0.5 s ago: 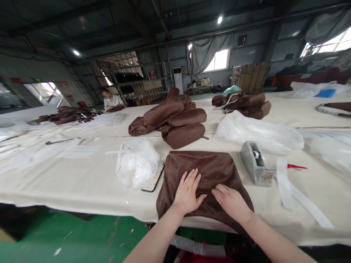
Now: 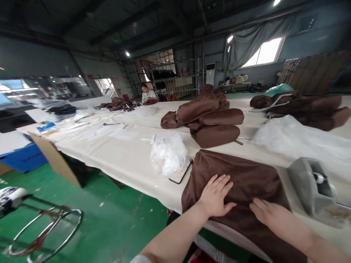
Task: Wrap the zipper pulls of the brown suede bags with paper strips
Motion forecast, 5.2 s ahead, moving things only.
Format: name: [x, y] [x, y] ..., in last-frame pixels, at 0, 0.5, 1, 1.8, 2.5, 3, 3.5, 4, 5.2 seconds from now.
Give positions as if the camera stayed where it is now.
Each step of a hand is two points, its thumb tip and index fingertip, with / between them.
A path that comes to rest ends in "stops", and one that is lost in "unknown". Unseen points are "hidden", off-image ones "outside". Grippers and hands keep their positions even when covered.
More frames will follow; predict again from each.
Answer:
brown suede bag: [239, 191] [240, 193] [229, 190] [235, 179] [249, 184] [249, 184] [247, 184] [243, 186] [245, 187]
white paper strip: outside outside outside outside [222, 221] [176, 250] outside outside outside
left hand: [237, 206]/[235, 185] [212, 187]/[214, 181] [203, 190]/[193, 177] [211, 169]/[203, 170] [228, 193]/[230, 199] [190, 199]/[185, 205] [179, 226]/[174, 236] [178, 239]/[173, 247] [181, 243]/[176, 249]
right hand: [266, 212]/[253, 213] [260, 237]/[257, 212] [256, 238]/[257, 208] outside outside/[229, 260] [215, 225]/[210, 213] [193, 212]/[197, 215] [196, 208]/[197, 210] [183, 226]/[184, 230]

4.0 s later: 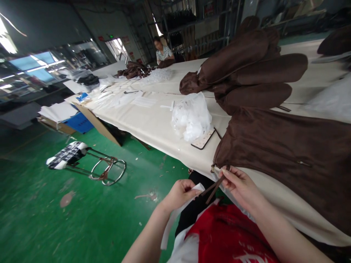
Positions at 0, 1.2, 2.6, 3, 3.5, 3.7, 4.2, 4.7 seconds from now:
brown suede bag: [288, 157] [291, 158] [293, 156] [293, 155] [298, 157] [293, 157] [288, 158] [287, 158]
white paper strip: [172, 218] [175, 221] [192, 207] [195, 203] [225, 178] [219, 174] [213, 173] [209, 176]
left hand: [202, 192]/[197, 196] [205, 195]/[199, 198] [208, 178]/[201, 188] [213, 174]/[209, 186] [222, 175]/[223, 178] [214, 175]/[214, 175] [208, 175]/[208, 177] [205, 178]/[207, 181]
right hand: [223, 171]/[223, 173] [207, 184]/[206, 186] [213, 175]/[220, 186] [222, 174]/[219, 171] [229, 173]/[223, 169] [228, 174]/[221, 172] [220, 177]/[215, 175] [210, 169]/[213, 174]

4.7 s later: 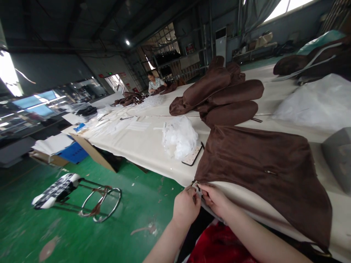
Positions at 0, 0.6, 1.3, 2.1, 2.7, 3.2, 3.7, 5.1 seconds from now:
white paper strip: [199, 192] [197, 194] [195, 204] [198, 192] [196, 190] [172, 218] [181, 234] hidden
left hand: [195, 194]/[197, 197] [193, 193]/[190, 202] [194, 194]/[195, 203] [197, 190]/[199, 199] [195, 189]/[198, 195] [195, 200]/[199, 190] [195, 195]/[198, 201] unknown
right hand: [198, 184]/[203, 190] [199, 191]/[200, 193] [199, 187]/[203, 196] [200, 189]/[199, 192] [197, 191]/[198, 197] [198, 187]/[202, 196] [197, 191]/[199, 199] outside

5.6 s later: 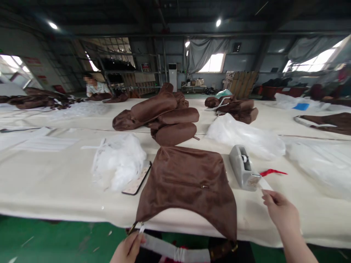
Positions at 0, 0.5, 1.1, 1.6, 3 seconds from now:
white paper strip: [141, 230] outside outside outside outside
left hand: [142, 233]/[144, 245] [141, 237]/[139, 254] [140, 237]/[138, 254] [142, 242]/[140, 256] [139, 251]/[146, 237]
right hand: [262, 190]/[261, 190] [146, 235]/[152, 240] [139, 244]/[144, 249] [142, 246]/[143, 254] [142, 238]/[146, 249]

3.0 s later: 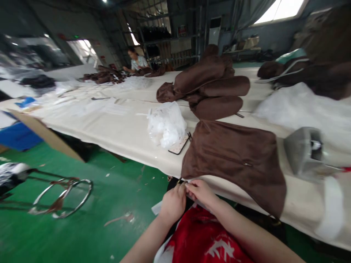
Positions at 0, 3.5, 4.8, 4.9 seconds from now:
brown suede bag: [236, 159] [219, 168] [235, 164] [235, 164]
white paper strip: [332, 208] hidden [234, 193] [217, 186]
left hand: [183, 192]/[186, 186] [185, 160]/[179, 155] [213, 162]/[211, 165] [207, 159]/[205, 161]

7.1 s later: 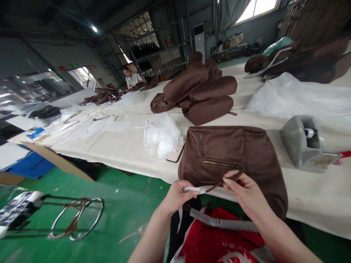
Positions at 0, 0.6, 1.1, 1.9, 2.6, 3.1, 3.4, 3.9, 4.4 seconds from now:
white paper strip: [188, 191] [193, 191] [195, 188] [208, 188] [225, 176] [229, 170] [234, 171] [233, 167] [233, 168]
left hand: [200, 193]/[196, 196] [200, 193]/[196, 199] [202, 191]/[198, 197] [208, 185]/[204, 197] [226, 174]/[224, 182] [228, 170]/[228, 176] [232, 170]/[232, 178] [235, 166]/[235, 172] [232, 170]/[234, 171]
right hand: [226, 181]/[228, 177] [226, 178]/[227, 176] [223, 178]/[225, 176] [228, 173]/[220, 179] [238, 179]/[229, 169] [244, 175]/[239, 167] [244, 174]/[239, 168] [241, 170]/[237, 173] [236, 167]/[237, 176]

